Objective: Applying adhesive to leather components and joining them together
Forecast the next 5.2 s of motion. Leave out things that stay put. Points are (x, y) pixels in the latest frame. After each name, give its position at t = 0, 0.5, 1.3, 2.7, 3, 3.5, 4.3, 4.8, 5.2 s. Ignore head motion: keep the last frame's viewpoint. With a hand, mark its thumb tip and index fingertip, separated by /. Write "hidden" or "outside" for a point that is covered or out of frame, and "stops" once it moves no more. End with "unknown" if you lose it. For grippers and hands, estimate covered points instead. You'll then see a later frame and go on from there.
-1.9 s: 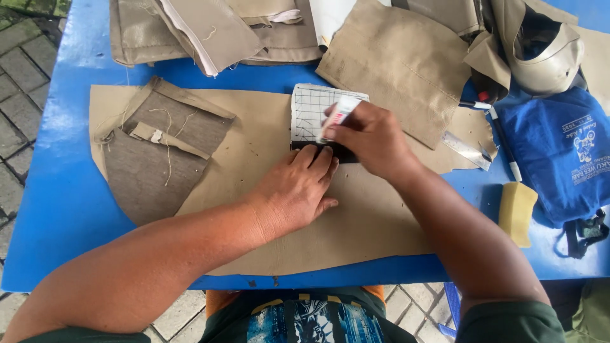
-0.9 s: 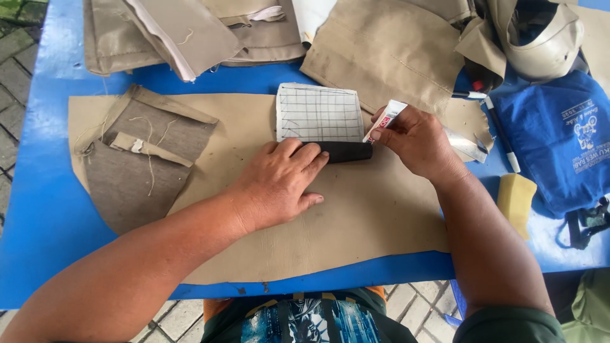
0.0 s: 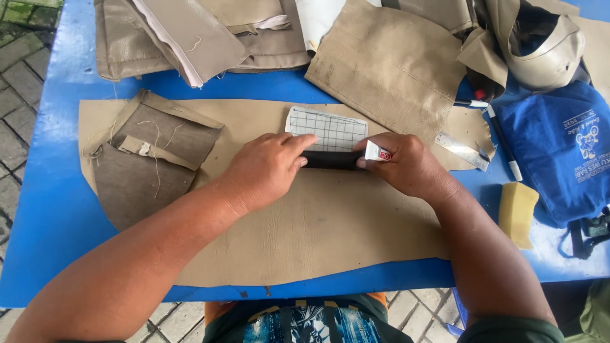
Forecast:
black leather piece with white gridded backing: (327, 138) (324, 137) (310, 136) (332, 130) (337, 132) (332, 148) (330, 134) (324, 172) (315, 188)
small white and red glue tube: (377, 152) (369, 147) (317, 112) (371, 126) (373, 131) (358, 143) (398, 126) (366, 164) (372, 135)
left hand: (302, 160)/(312, 135) (326, 206)/(324, 160) (326, 212)/(321, 163) (308, 123)/(318, 100) (309, 128)/(304, 126) (321, 183)/(317, 143) (297, 148)/(295, 101) (300, 150)/(304, 107) (310, 177)/(307, 135)
right hand: (359, 163)/(355, 149) (357, 153)/(361, 140) (316, 122)/(321, 100) (357, 135)/(363, 122) (361, 137)/(361, 127) (345, 154)/(353, 144) (375, 132)/(392, 117) (348, 170)/(345, 158) (359, 145)/(369, 111)

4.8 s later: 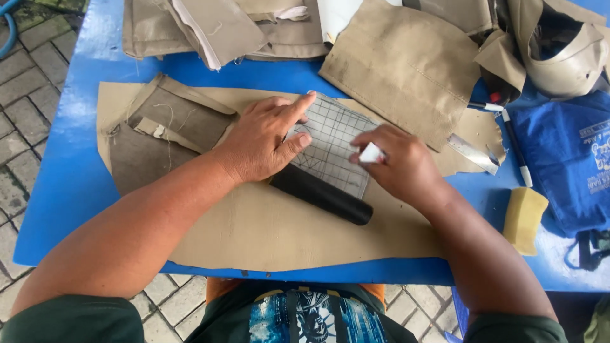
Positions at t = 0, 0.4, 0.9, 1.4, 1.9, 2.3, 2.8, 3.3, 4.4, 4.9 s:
black leather piece with white gridded backing: (329, 160) (320, 176) (331, 118) (327, 111) (327, 106) (328, 110) (329, 111) (330, 111) (333, 108) (338, 120)
small white and red glue tube: (372, 154) (379, 128) (365, 133) (350, 158) (317, 179) (331, 172) (371, 154) (377, 175) (384, 151) (374, 173)
left hand: (307, 137)/(314, 95) (315, 163)/(315, 123) (319, 179)/(333, 175) (298, 182)/(315, 164) (284, 173)/(314, 159) (290, 177)/(315, 158) (287, 179)/(309, 157) (298, 192)/(302, 169) (310, 165)/(305, 166) (322, 200)/(329, 166)
right hand: (353, 159)/(351, 147) (366, 137)/(378, 103) (357, 149)/(357, 123) (338, 166)/(333, 150) (306, 188)/(304, 170) (322, 181)/(320, 168) (364, 164)/(359, 156) (369, 198)/(365, 168) (372, 164)/(366, 146) (360, 183)/(365, 177)

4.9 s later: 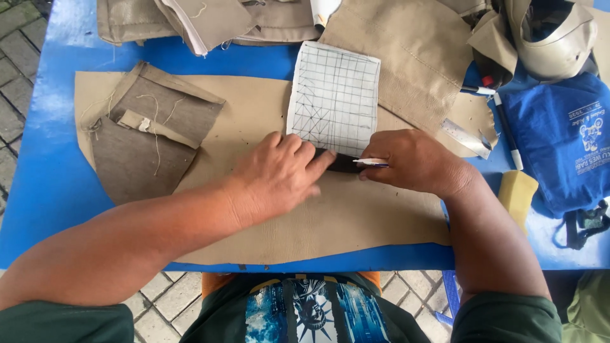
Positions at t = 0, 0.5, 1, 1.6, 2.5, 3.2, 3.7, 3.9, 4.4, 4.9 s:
black leather piece with white gridded backing: (334, 108) (332, 111) (328, 99) (332, 111) (331, 95) (331, 96) (334, 113) (333, 113) (322, 116) (336, 99)
small white and red glue tube: (371, 162) (377, 131) (302, 122) (401, 133) (367, 144) (358, 157) (378, 165) (385, 147) (336, 110) (302, 119)
left hand: (319, 190)/(325, 156) (331, 247)/(338, 182) (324, 245)/(337, 184) (326, 230)/(339, 171) (296, 129)/(298, 111) (302, 123)/(310, 106) (324, 206)/(326, 161) (323, 205)/(328, 157) (324, 229)/(325, 168) (323, 229)/(324, 167)
right hand: (357, 172)/(362, 166) (355, 131)/(350, 132) (284, 140)/(287, 132) (378, 146)/(378, 141) (367, 143)/(362, 135) (355, 151)/(355, 142) (363, 170)/(358, 158) (369, 151)/(366, 142) (323, 130)/(318, 104) (288, 133)/(284, 119)

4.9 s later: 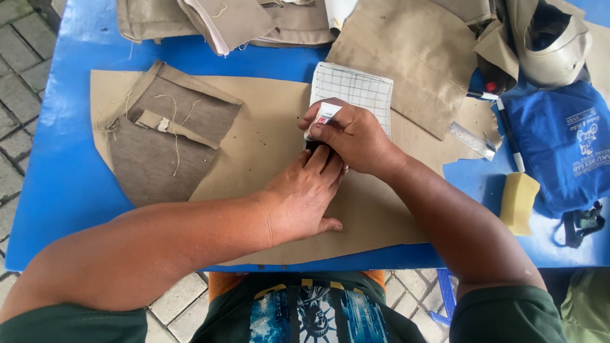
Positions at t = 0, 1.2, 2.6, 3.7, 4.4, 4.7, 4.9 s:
black leather piece with white gridded backing: (353, 99) (350, 103) (337, 122) (348, 123) (346, 131) (347, 131) (340, 132)
small white and red glue tube: (322, 118) (390, 128) (359, 122) (399, 139) (389, 137) (412, 115) (368, 112)
left hand: (339, 227)/(339, 166) (320, 124)/(327, 95) (341, 224)/(345, 161) (336, 179)/(341, 153) (331, 152)/(329, 146) (337, 199)/(334, 146) (339, 203)/(335, 145)
right hand: (308, 132)/(304, 118) (378, 135)/(383, 119) (347, 139)/(348, 111) (388, 151)/(385, 135) (375, 143)/(379, 130) (408, 132)/(403, 113) (353, 128)/(353, 102)

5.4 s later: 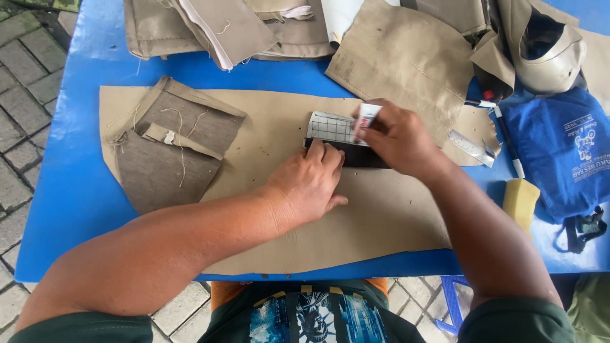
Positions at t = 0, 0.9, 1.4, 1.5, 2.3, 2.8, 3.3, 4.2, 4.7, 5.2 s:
black leather piece with white gridded backing: (341, 141) (350, 131) (355, 136) (356, 138) (361, 128) (365, 113) (344, 130) (352, 140) (375, 98) (374, 90)
small white and red glue tube: (364, 121) (384, 125) (395, 124) (393, 127) (413, 115) (417, 120) (388, 156) (407, 127) (377, 163) (374, 164)
left hand: (342, 206)/(332, 159) (329, 121)/(324, 116) (334, 126)/(336, 120) (335, 133)/(335, 123) (339, 138)/(332, 134) (340, 109)/(342, 93) (315, 105)/(323, 86) (331, 88)/(327, 46) (330, 166)/(337, 141) (326, 162)/(319, 157)
right hand: (357, 135)/(354, 113) (371, 130)/(378, 116) (375, 138)/(381, 128) (374, 141)/(379, 129) (391, 126)/(396, 121) (393, 132)/(402, 116) (371, 172)/(374, 156) (383, 135)/(387, 113) (360, 179)/(362, 153) (374, 166)/(376, 158)

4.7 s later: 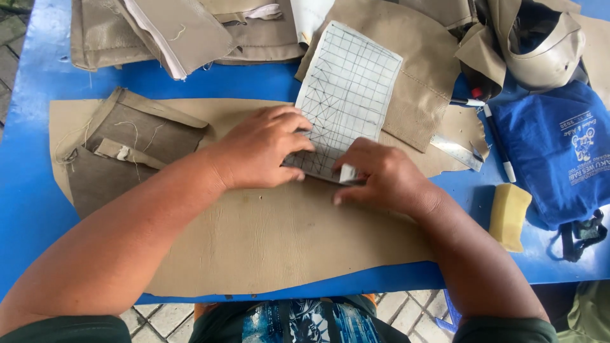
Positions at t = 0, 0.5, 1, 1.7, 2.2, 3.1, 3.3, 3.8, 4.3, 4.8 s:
black leather piece with white gridded backing: (344, 103) (343, 95) (336, 140) (329, 148) (324, 145) (312, 132) stops
small white and red glue tube: (348, 173) (347, 174) (343, 214) (348, 154) (375, 125) (351, 168) (343, 177) (303, 207) (329, 192) (380, 165)
left hand: (300, 176)/(308, 149) (296, 172)/(288, 167) (291, 207)/(304, 175) (300, 199)/(303, 157) (292, 157)/(287, 110) (289, 208)/(303, 161) (283, 204)/(307, 175) (273, 199)/(307, 170) (286, 208)/(305, 167) (284, 205)/(303, 167)
right hand: (329, 191)/(332, 163) (346, 175)/(348, 166) (340, 218)/(331, 214) (333, 166)/(331, 138) (352, 136)/(362, 112) (343, 172)/(340, 158) (344, 182)/(345, 165) (295, 219)/(290, 202) (323, 206)/(317, 197) (377, 181)/(372, 171)

